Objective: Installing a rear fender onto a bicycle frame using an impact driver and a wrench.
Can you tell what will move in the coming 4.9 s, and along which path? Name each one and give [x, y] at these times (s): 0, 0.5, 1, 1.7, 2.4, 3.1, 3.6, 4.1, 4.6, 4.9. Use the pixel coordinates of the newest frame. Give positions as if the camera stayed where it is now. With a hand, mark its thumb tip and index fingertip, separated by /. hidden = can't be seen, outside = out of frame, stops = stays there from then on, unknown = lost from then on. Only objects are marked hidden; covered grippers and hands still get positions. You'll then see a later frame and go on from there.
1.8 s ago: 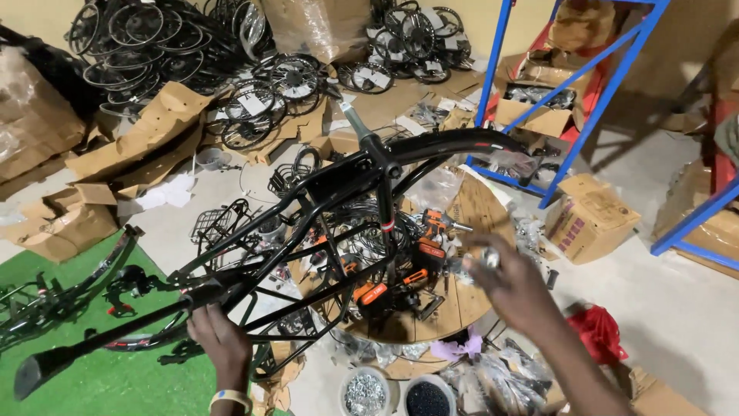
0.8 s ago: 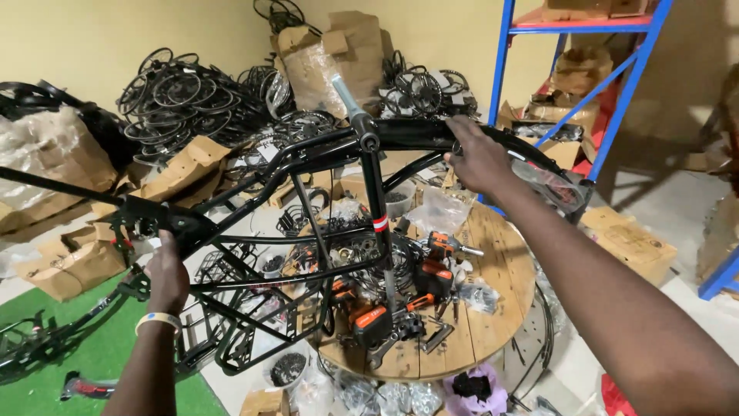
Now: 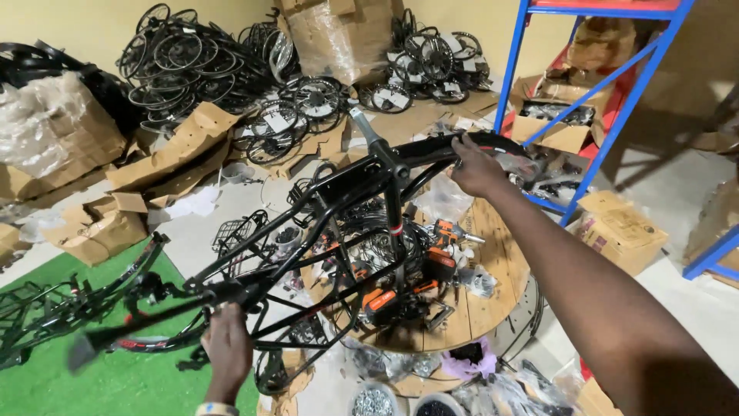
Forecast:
black bicycle frame: [356, 185] [369, 203] [404, 203] [426, 179] [437, 168] [418, 135] [424, 132] [423, 134] [420, 137] [416, 129]
silver socket tool: [477, 227] [513, 370] outside [528, 348] [591, 234] [396, 171] [395, 157] [399, 164] stops
silver metal bracket: [363, 125] [359, 135] [369, 150] [379, 151] [401, 168] [396, 150] stops
left hand: [230, 307]/[248, 321] [396, 394]/[349, 352] [552, 345]/[461, 339] [564, 264]/[547, 278] [369, 132]/[376, 125] [385, 147]/[402, 144] [386, 154]/[404, 141] [387, 155]/[403, 143] [390, 157]/[402, 144] [396, 145]/[401, 142]
right hand: [453, 174]/[452, 138] [492, 375]/[488, 357] [533, 408]/[536, 412] [506, 333]/[517, 325] [578, 227]/[602, 232] [383, 163]/[407, 178] [393, 150]/[393, 164] [387, 162]/[403, 165] [398, 157]/[396, 186] [412, 154]/[388, 172]

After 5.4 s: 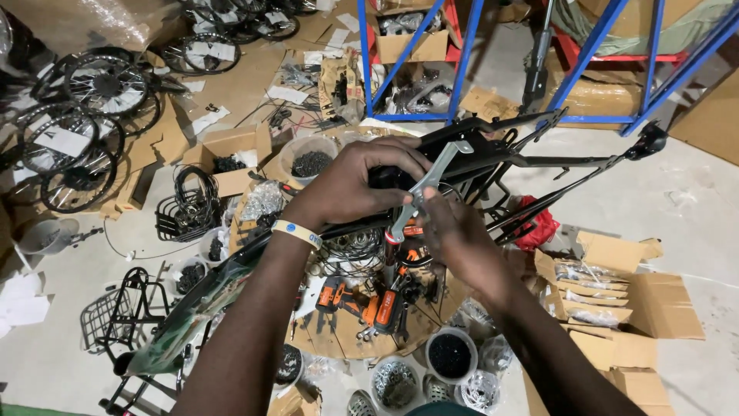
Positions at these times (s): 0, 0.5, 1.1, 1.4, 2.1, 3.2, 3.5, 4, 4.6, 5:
black bicycle frame: [450, 159] [447, 146] [444, 148] [441, 148] [431, 155] [433, 158] [444, 157] [429, 154] stops
silver socket tool: [433, 209] [437, 211] [434, 206] [436, 210] [440, 217] [449, 226] [451, 228] [457, 216] [460, 210] [462, 226]
silver metal bracket: [423, 188] [429, 184] [426, 189] [423, 188] [425, 188] [427, 190] [438, 187] [431, 188] stops
left hand: [413, 198]/[424, 182] [418, 192]/[427, 176] [416, 197]/[423, 183] [411, 199]/[415, 187] [376, 139]/[389, 131] [397, 148]/[399, 145] [407, 167]/[404, 170] [410, 210]/[407, 202] [413, 206]/[412, 203] [408, 203]/[410, 203]
right hand: [429, 189]/[419, 236] [449, 188]/[417, 220] [430, 209]/[425, 230] [433, 201]/[421, 230] [447, 200]/[415, 226] [429, 191]/[422, 215] [440, 188]/[422, 207] [426, 199]/[429, 221] [433, 203]/[423, 227] [432, 197]/[438, 227]

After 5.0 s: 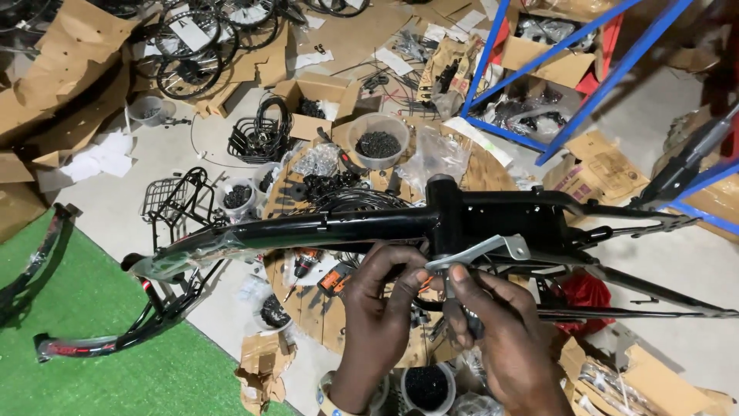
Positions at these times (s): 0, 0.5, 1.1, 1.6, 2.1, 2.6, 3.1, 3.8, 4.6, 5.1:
silver socket tool: [473, 321] [464, 323] [464, 319] [465, 317] [483, 297] [467, 315] [463, 312] [474, 299] [455, 317] [449, 284]
left hand: [421, 266]/[425, 267] [421, 263]/[423, 266] [425, 266]/[426, 268] [425, 267]/[425, 269] [422, 272]/[418, 268] [436, 279]/[418, 270] [426, 264]/[417, 267] [435, 272]/[418, 266] [424, 195]/[411, 176] [451, 176]/[439, 182]
right hand: [456, 269]/[447, 305] [458, 267]/[427, 283] [459, 269]/[423, 280] [450, 271]/[428, 277] [440, 278]/[453, 273] [450, 274]/[442, 284] [461, 270]/[421, 276] [444, 274]/[436, 280] [477, 302]/[450, 304] [476, 264]/[436, 267]

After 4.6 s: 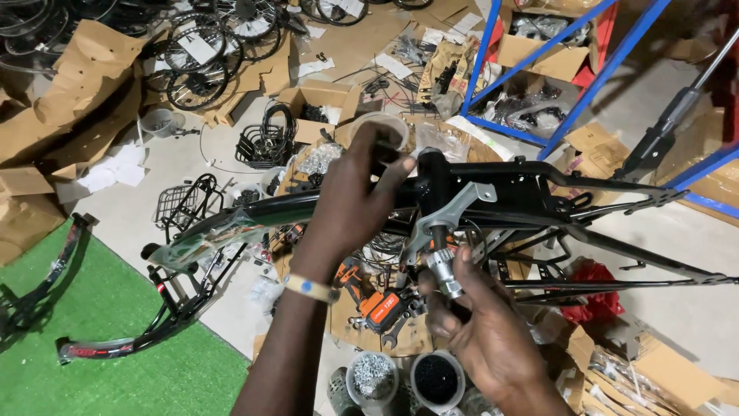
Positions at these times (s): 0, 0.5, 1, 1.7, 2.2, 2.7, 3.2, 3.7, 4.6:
black bicycle frame: [468, 185] [462, 182] [463, 183] [463, 183] [457, 190] [462, 186] [461, 186] [459, 185] [449, 161]
silver socket tool: [446, 273] [439, 243] [439, 242] [438, 241] [436, 241] [439, 243] [439, 249] [490, 271] [528, 153]
silver metal bracket: [443, 217] [448, 213] [448, 216] [443, 216] [444, 220] [443, 217] [442, 219] [449, 218] [455, 201]
left hand: [413, 162]/[401, 148] [438, 148]/[428, 156] [432, 150]/[430, 156] [430, 153]/[429, 159] [430, 154]/[431, 156] [431, 153]/[436, 154] [430, 153]/[431, 155] [417, 193]/[415, 195] [411, 200]/[420, 208]
right hand: [464, 257]/[441, 264] [462, 222]/[428, 231] [457, 230]/[423, 231] [462, 216]/[414, 245] [452, 232]/[410, 234] [444, 225]/[428, 246] [439, 225]/[427, 252] [465, 273]/[462, 290] [512, 169]/[499, 178]

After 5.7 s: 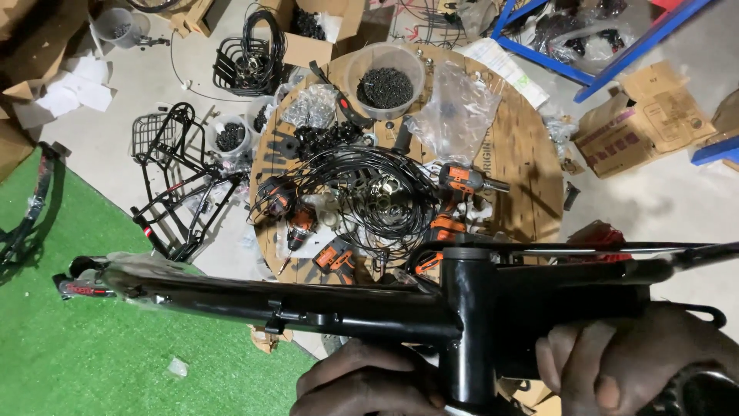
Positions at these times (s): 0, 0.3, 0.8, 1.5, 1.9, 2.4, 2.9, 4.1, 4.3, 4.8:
black bicycle frame: [514, 306] [517, 345] [533, 325] [551, 346] outside outside outside outside outside [300, 308]
silver socket tool: [699, 393] [722, 381] outside outside outside outside outside hidden hidden hidden
silver metal bracket: outside outside outside [459, 331] [420, 397] outside outside outside [334, 368] [332, 218]
left hand: [440, 394]/[440, 407] [435, 404]/[435, 414] outside/[397, 412] outside outside outside outside outside outside [130, 402]/[129, 382]
right hand: [616, 366]/[599, 379] outside/[651, 362] outside/[695, 279] [716, 307]/[722, 315] outside/[735, 414] outside outside [560, 366]/[557, 326] [550, 349]/[562, 308] [530, 294]/[537, 253]

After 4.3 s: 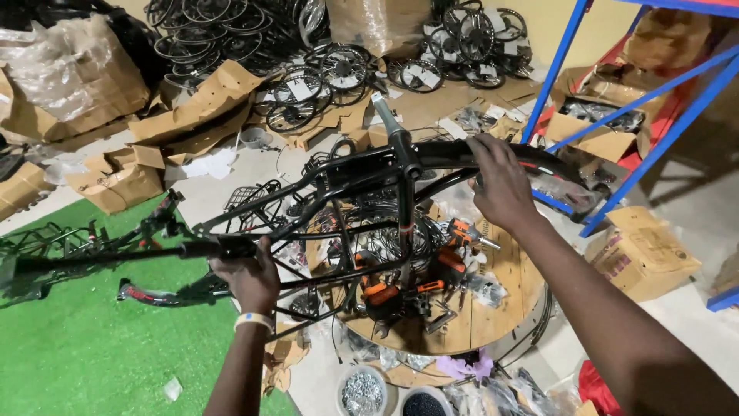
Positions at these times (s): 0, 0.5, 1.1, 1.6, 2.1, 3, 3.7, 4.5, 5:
black bicycle frame: [364, 173] [362, 168] [363, 167] [362, 171] [361, 175] [367, 174] [361, 174] [361, 188] hidden
silver metal bracket: [387, 116] [390, 116] [390, 114] [391, 124] [390, 131] [391, 134] [390, 123] [385, 123] hidden
left hand: [271, 234]/[237, 252] [260, 211]/[244, 230] [262, 213]/[215, 222] [264, 219]/[219, 228] [263, 228]/[224, 238] [265, 229]/[226, 235] [252, 236]/[236, 242] [260, 302]/[263, 289] unknown
right hand: [472, 186]/[468, 144] [467, 173]/[468, 148] [466, 178]/[467, 150] [469, 182]/[468, 151] [470, 183]/[470, 154] [471, 178]/[472, 151] [473, 178]/[472, 171] [424, 183]/[415, 191] [447, 190]/[450, 196]

